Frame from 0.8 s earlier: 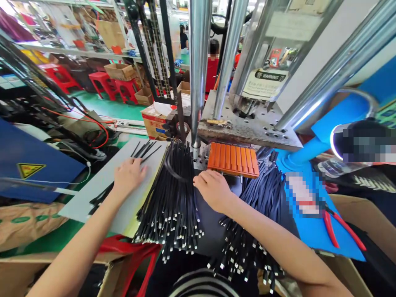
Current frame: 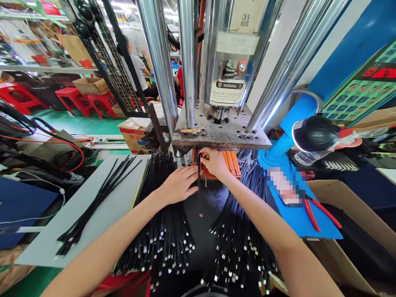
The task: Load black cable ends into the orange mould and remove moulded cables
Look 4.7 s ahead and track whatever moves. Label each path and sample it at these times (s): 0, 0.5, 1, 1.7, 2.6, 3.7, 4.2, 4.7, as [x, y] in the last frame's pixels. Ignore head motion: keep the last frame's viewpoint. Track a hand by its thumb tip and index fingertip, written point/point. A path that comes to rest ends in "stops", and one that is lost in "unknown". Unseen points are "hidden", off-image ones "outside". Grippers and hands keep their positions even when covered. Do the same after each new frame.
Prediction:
pair of flat black cables: hidden hidden hidden hidden [213, 155] hidden hidden [208, 163]
right hand: [201, 157]/[197, 153] [200, 158]/[203, 160] [240, 172]/[242, 174] [253, 175]/[256, 177] [206, 192]/[207, 196] unknown

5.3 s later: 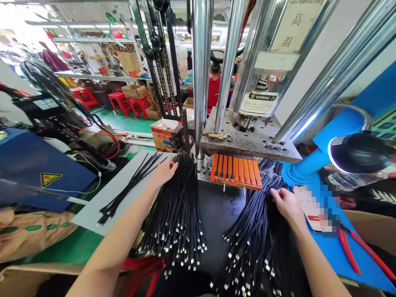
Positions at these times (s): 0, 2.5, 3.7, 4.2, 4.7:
pair of flat black cables: hidden [299, 149] hidden [265, 154] [264, 165]
left hand: [177, 163]/[174, 169] [310, 142]/[280, 144] unknown
right hand: [269, 188]/[274, 198] [240, 174]/[248, 185] unknown

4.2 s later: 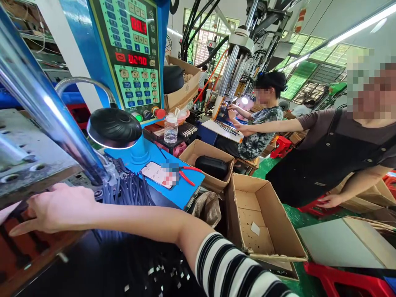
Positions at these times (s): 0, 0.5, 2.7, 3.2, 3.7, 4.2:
pair of flat black cables: [22, 210] outside stops
pair of flat black cables: hidden hidden hidden [41, 203] [83, 217] [72, 226]
right hand: outside/[33, 214] [62, 211]/[81, 212] unknown

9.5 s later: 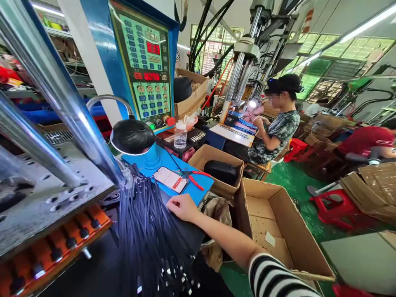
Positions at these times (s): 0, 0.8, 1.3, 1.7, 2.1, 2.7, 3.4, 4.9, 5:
bunch of moulded black cables: hidden hidden hidden hidden hidden hidden hidden [36, 264] [78, 251]
right hand: [167, 205]/[166, 211] [167, 207]/[168, 212] [172, 204]/[171, 213] [172, 211]/[173, 214] [171, 213]/[174, 213] [129, 228]/[145, 224] outside [86, 191]/[90, 196] [99, 199]/[101, 201]

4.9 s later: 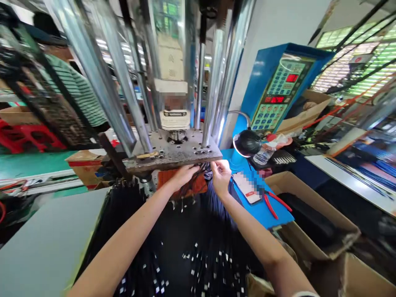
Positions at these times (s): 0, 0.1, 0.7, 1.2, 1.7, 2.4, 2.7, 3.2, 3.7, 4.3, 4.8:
bunch of moulded black cables: [191, 181] [210, 188] [117, 223] [26, 257] [51, 247] stops
pair of flat black cables: hidden hidden hidden hidden hidden [174, 185] [169, 163] [164, 174] [168, 186] [159, 177] [167, 184]
left hand: [205, 167]/[208, 169] [215, 172]/[219, 175] unknown
right hand: [212, 159]/[209, 163] [220, 168]/[216, 169] [283, 229]/[283, 227] [220, 186]/[224, 191] [220, 184]/[223, 187] [169, 200]/[171, 205] [165, 207]/[164, 210] [157, 221]/[152, 226] [166, 175]/[162, 178] [173, 173]/[173, 174] [198, 177]/[199, 177]

